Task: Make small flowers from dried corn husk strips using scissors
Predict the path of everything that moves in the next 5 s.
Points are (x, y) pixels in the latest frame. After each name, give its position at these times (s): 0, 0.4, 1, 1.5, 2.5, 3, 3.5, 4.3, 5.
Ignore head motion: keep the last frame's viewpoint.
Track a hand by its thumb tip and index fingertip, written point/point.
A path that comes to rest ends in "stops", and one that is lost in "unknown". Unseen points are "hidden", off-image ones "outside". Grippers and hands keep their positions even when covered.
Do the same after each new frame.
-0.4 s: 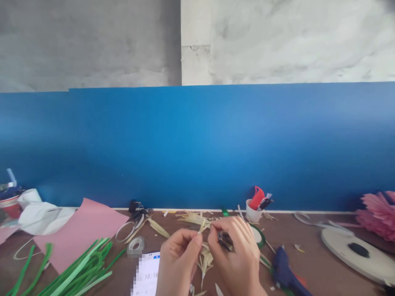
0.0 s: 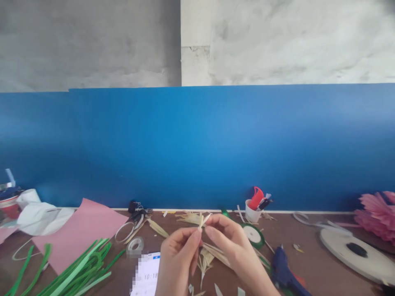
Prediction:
small corn husk flower bundle with looped center: (202, 223) (206, 227) (207, 230) (206, 230) (206, 231) (207, 232) (209, 236) (203, 233) (200, 230)
left hand: (200, 227)/(202, 241) (206, 230)/(205, 246) (196, 240)/(204, 241) (195, 239)/(205, 241) (200, 238)/(205, 245) (200, 239)/(204, 246) (201, 239)/(206, 249) (196, 240)/(204, 241) (193, 240)/(200, 245)
right hand: (207, 225)/(206, 226) (206, 230)/(209, 237) (204, 232)/(206, 238) (204, 234)/(205, 240) (211, 232)/(210, 239) (208, 234)/(210, 238) (213, 240)/(215, 246) (212, 234)/(209, 242) (209, 235)/(203, 241)

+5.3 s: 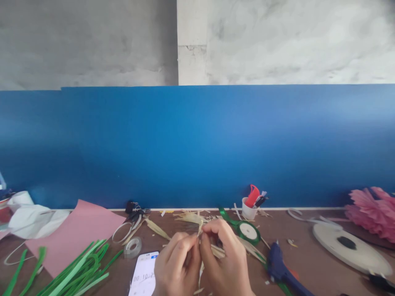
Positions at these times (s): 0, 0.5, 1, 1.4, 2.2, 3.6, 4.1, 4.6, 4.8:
small corn husk flower bundle with looped center: (200, 229) (199, 229) (199, 229) (200, 229) (205, 234) (170, 222) (165, 214) (172, 214) (175, 213)
left hand: (192, 240)/(200, 241) (190, 243)/(200, 242) (189, 240)/(198, 240) (190, 240)/(199, 240) (190, 243)/(200, 239) (165, 228)/(170, 231) (165, 221)/(168, 220) (171, 221)/(175, 230) (175, 219)/(179, 230)
right hand: (206, 233)/(202, 238) (203, 235)/(204, 258) (208, 234)/(204, 235) (203, 237)/(206, 258) (205, 238)/(210, 242) (177, 241)/(173, 242) (235, 286)/(242, 293) (218, 241)/(222, 249) (215, 237)/(216, 239)

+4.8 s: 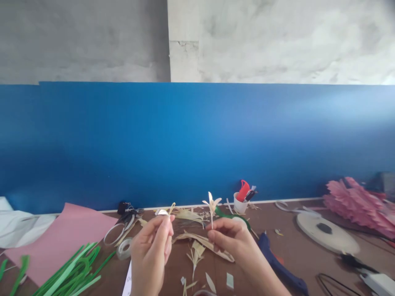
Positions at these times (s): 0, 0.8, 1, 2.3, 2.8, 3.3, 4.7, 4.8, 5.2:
small corn husk flower bundle with looped center: (167, 211) (173, 220) (198, 251) (194, 253) (189, 222) (196, 222) (207, 224) (207, 225) (209, 227)
finished corn husk flower with stem: (212, 205) (211, 205) (206, 211) (245, 185) (277, 183) (299, 239) stops
left hand: (167, 217)/(171, 228) (177, 223)/(182, 233) (194, 243)/(201, 255) (193, 245)/(203, 254) (192, 228)/(197, 237) (199, 231)/(204, 246) (203, 229)/(201, 236) (202, 229)/(200, 237) (204, 230)/(200, 245)
right hand: (207, 231)/(208, 233) (209, 232)/(209, 234) (205, 236)/(207, 238) (241, 210)/(241, 214) (264, 199)/(265, 196) unknown

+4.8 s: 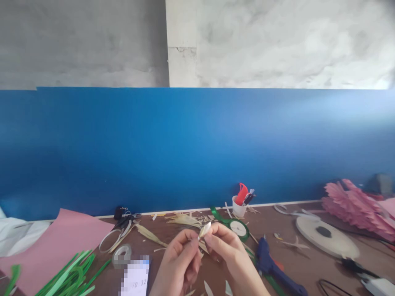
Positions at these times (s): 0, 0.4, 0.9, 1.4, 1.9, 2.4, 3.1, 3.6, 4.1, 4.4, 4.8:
small corn husk flower bundle with looped center: (204, 230) (206, 233) (206, 233) (197, 232) (199, 236) (176, 216) (163, 208) (167, 209) (172, 211) (181, 218) (198, 235)
corn husk petal: hidden hidden hidden hidden hidden hidden hidden hidden hidden (196, 233) (204, 237)
left hand: (199, 235)/(197, 243) (201, 236)/(197, 252) (202, 245)/(200, 248) (195, 236)/(194, 244) (197, 241)/(197, 246) (180, 221)/(181, 230) (168, 215)/(169, 220) (171, 216)/(171, 220) (176, 217)/(176, 224) (184, 222)/(185, 230) (197, 238)/(197, 247)
right hand: (204, 233)/(207, 241) (203, 239)/(206, 241) (202, 237)/(206, 244) (205, 238)/(207, 223) (215, 244)/(209, 244) (209, 255)/(203, 260) (207, 259)/(200, 263) outside (185, 285)/(178, 287) (200, 234)/(192, 234) (202, 238)/(200, 231)

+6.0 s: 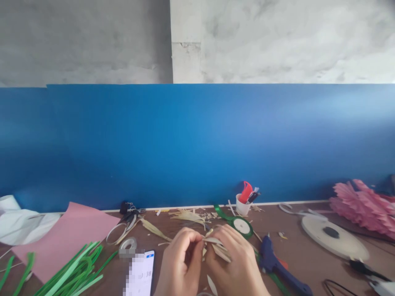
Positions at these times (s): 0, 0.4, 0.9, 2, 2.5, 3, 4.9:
small corn husk flower bundle with looped center: (206, 236) (206, 235) (207, 237) (202, 229) (206, 231) (206, 230) (204, 235)
corn husk petal: (213, 241) (212, 241) (214, 243) (205, 242) hidden hidden hidden
right hand: (214, 246)/(208, 254) (213, 247)/(210, 256) (216, 247)/(215, 255) (208, 237)/(210, 242) (213, 234)/(213, 239) (215, 235)/(214, 243) (223, 246)/(219, 253)

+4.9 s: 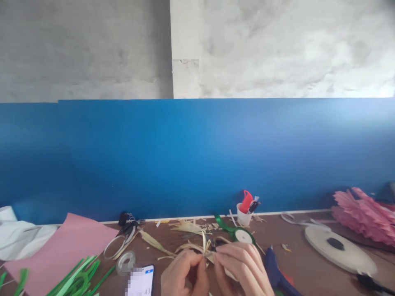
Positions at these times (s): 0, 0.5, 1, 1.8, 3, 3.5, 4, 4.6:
small corn husk flower bundle with looped center: (204, 245) (205, 241) (213, 246) (190, 226) (218, 258) (209, 246) (208, 243) (210, 241)
right hand: (223, 256)/(219, 263) (217, 256)/(216, 261) (220, 253)/(216, 247) (227, 235)/(218, 231) (213, 257)/(219, 262) (209, 248)/(212, 260) (207, 255)/(210, 260) (217, 255)/(216, 263)

